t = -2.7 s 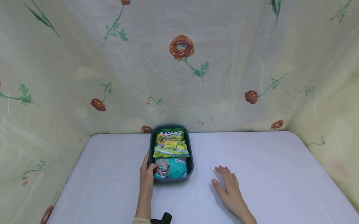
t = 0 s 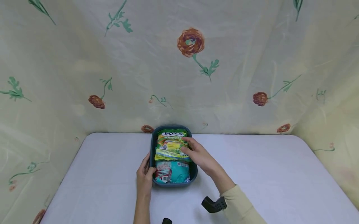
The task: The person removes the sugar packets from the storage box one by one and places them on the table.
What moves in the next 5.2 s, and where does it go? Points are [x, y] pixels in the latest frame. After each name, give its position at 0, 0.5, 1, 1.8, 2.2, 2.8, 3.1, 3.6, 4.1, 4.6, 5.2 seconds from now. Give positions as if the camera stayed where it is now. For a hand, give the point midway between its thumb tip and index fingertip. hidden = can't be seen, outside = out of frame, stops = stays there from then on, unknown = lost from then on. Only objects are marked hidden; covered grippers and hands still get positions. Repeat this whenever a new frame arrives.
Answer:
green and yellow Fox's candy packet: [172, 146] [172, 146] [171, 145] [170, 143] [171, 143] [182, 146] [190, 155] [204, 158] [212, 157] [217, 156] [220, 156]
right hand: [188, 140] [183, 138] [187, 132] [189, 135] [188, 135] [198, 138] [207, 146] [222, 150] [229, 149] [234, 149] [237, 148]

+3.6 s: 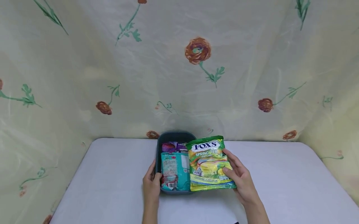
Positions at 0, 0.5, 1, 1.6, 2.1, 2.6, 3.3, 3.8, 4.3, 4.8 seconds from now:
green and yellow Fox's candy packet: [210, 164] [217, 162] [223, 161] [225, 161] [227, 161] [231, 163] [228, 166] [226, 167] [225, 168] [222, 167]
right hand: [228, 155] [235, 154] [240, 154] [243, 153] [243, 154] [246, 156] [242, 159] [242, 162] [239, 163] [236, 164]

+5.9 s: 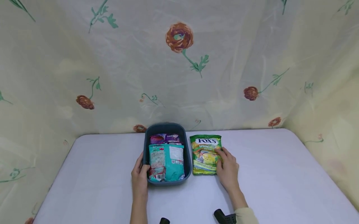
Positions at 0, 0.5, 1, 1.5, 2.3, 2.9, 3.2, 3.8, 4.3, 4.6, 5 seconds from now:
right hand: [222, 151] [222, 153] [208, 151] [198, 153] [189, 158] [179, 154] [178, 151] [178, 150] [179, 153] stops

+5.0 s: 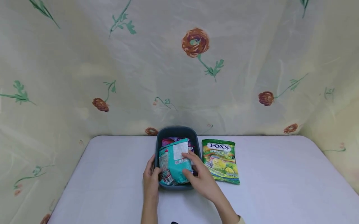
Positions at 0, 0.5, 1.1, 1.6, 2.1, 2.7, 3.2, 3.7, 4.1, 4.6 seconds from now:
teal candy packet: [176, 162] [179, 161] [185, 158] [195, 154] [201, 152] [209, 149] [215, 148] [223, 147] [226, 148] [235, 148]
right hand: [190, 158] [195, 155] [201, 152] [211, 148] [218, 145] [226, 143] [231, 142] [240, 141] [242, 141] [250, 142]

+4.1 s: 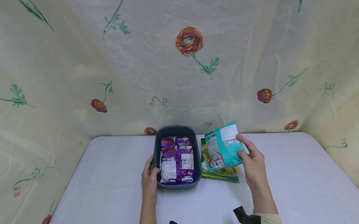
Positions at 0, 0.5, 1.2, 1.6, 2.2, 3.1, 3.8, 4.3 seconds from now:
teal candy packet: [224, 146] [233, 146] [243, 149] [248, 150] [254, 152] [250, 155] stops
right hand: [240, 139] [248, 140] [258, 141] [263, 143] [271, 146] [266, 150] [267, 154] [263, 149]

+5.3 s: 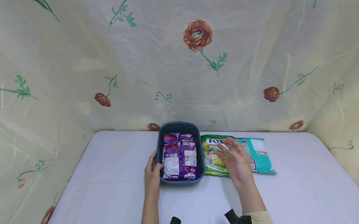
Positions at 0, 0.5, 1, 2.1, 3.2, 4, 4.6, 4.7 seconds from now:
right hand: [230, 140] [220, 141] [205, 145] [190, 148] [186, 151] [188, 151] [185, 154] [184, 154]

